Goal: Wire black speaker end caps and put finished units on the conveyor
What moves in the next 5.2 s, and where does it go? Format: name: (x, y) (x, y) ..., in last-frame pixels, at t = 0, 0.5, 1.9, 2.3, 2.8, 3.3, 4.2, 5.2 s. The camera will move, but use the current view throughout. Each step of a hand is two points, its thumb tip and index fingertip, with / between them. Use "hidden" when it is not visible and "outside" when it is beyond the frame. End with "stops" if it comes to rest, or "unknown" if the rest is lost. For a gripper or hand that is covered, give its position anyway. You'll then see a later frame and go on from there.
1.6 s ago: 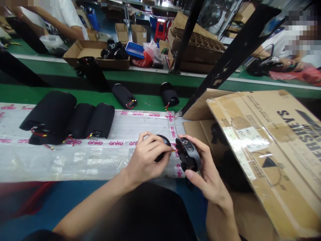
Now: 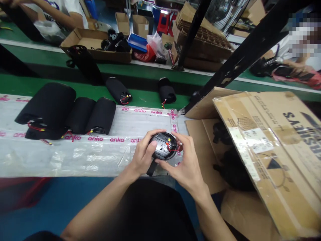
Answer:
black fabric speaker body: (161, 147) (166, 149) (159, 149) (130, 113) (114, 60) (116, 69) stops
black end cap with strap: (164, 145) (169, 146) (160, 148) (142, 104) (113, 48) (113, 53) stops
black fabric speaker body: (118, 90) (118, 90) (118, 90) (118, 90) (100, 81) (85, 118) (74, 112) (74, 112)
black fabric speaker body: (167, 90) (167, 90) (167, 90) (167, 90) (167, 90) (145, 85) (151, 139) (165, 146)
left hand: (155, 141)/(163, 132) (150, 146)/(153, 140) (152, 136)/(165, 134) (110, 82)/(124, 75) (96, 90)/(102, 75) (75, 107)/(101, 111) (159, 147)/(153, 123) (161, 150)/(163, 132)
right hand: (158, 159)/(173, 134) (174, 150)/(174, 144) (163, 171)/(172, 142) (139, 130)/(150, 112) (127, 79)/(130, 76) (148, 87)/(152, 84) (163, 143)/(153, 129) (165, 153)/(170, 137)

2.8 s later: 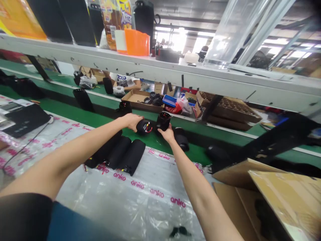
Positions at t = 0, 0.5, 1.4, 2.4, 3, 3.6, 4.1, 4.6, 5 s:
black fabric speaker body: (163, 123) (165, 131) stops
black end cap with strap: (165, 116) (167, 123) stops
black fabric speaker body: (141, 125) (126, 158) (121, 149) stops
black fabric speaker body: (181, 139) (178, 137) (177, 192) (191, 215) (191, 215) (193, 217) (192, 218) (204, 224) (204, 227)
black end cap with strap: hidden hidden hidden hidden hidden hidden (232, 207) (234, 214) (241, 231)
left hand: (137, 131)/(144, 121) (124, 146)/(139, 154) (186, 213)/(180, 176) (193, 222)/(193, 194) (200, 203)/(196, 209) (205, 205)/(206, 214) outside/(206, 216) outside/(223, 233) (226, 236)/(228, 236)
right hand: (160, 126)/(163, 124) (176, 135)/(180, 133) (190, 208)/(180, 184) (193, 226)/(200, 203) (212, 228)/(203, 210) (242, 218)/(233, 214) (233, 215)/(233, 215) (237, 219)/(226, 198) outside/(229, 203)

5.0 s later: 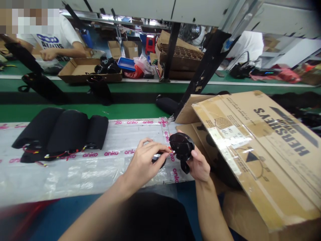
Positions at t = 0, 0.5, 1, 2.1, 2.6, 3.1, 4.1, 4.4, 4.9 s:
black fabric speaker body: (158, 156) (156, 153) (155, 154) (152, 155) (149, 156) (152, 156) (151, 158) (149, 155) (149, 154)
black end cap with strap: (182, 147) (183, 154) (181, 153) (164, 159) (148, 154) (151, 155) (149, 157) (147, 154) (148, 153)
left hand: (169, 154)/(170, 153) (169, 152)/(169, 152) (170, 154)/(170, 151) (159, 155)/(161, 156) (147, 150)/(154, 142) (143, 151)/(147, 146) (144, 158)/(144, 153) (142, 154)/(143, 152) (143, 147)/(155, 141)
right hand: (191, 148)/(177, 134) (187, 166)/(186, 140) (187, 165)/(182, 138) (167, 175)/(171, 141) (151, 169)/(163, 143) (165, 158)/(167, 148) (166, 158)/(167, 152) (163, 159)/(164, 153) (164, 154)/(163, 149)

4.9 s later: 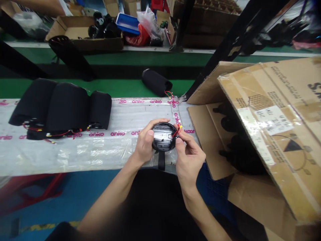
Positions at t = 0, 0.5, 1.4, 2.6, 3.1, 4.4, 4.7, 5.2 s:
black fabric speaker body: (164, 137) (169, 132) (168, 135) (137, 59) stops
black end cap with strap: (164, 136) (170, 129) (170, 133) (138, 41) stops
black fabric speaker body: (156, 82) (156, 82) (156, 82) (144, 122) (152, 131) (152, 137) (152, 138) (154, 138)
left hand: (153, 128)/(166, 121) (153, 125)/(167, 122) (154, 121)/(168, 119) (156, 135)/(137, 111) (151, 144)/(144, 115) (153, 145)/(143, 126) (152, 150)/(152, 146) (153, 147)/(152, 148)

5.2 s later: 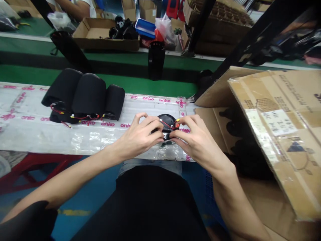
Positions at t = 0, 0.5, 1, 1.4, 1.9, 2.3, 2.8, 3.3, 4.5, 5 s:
left hand: (162, 137)/(161, 138) (160, 113)/(169, 114) (169, 121)/(173, 117) (168, 120)/(171, 115) (161, 117)/(157, 120) (161, 118)/(156, 120) (165, 116)/(160, 121) (168, 118)/(167, 122) (159, 118)/(161, 122) (161, 135)/(157, 125)
right hand: (174, 136)/(171, 137) (177, 137)/(177, 128) (173, 111)/(175, 119) (172, 118)/(174, 119) (173, 117)/(176, 121) (172, 115)/(174, 121) (175, 123)/(179, 133) (175, 121)/(175, 128) unknown

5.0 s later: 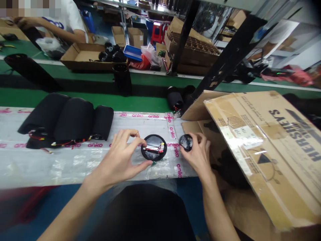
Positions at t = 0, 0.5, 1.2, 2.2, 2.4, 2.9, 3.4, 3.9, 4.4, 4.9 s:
black end cap with strap: (186, 143) (180, 149) (181, 146) (169, 154) (163, 152) (155, 147) stops
left hand: (149, 157)/(145, 147) (165, 147)/(162, 148) (166, 145)/(167, 146) (160, 148)/(162, 150) (154, 149)/(158, 151) (147, 142)/(154, 133) (144, 145)/(148, 141) (145, 141)/(156, 134) stops
right hand: (183, 146)/(187, 135) (192, 145)/(172, 146) (192, 153)/(176, 132) (170, 164)/(171, 133) (164, 167)/(163, 134) (151, 162)/(158, 133) (165, 151)/(166, 143) (164, 151)/(165, 142) (158, 163)/(166, 142) (161, 163)/(162, 137)

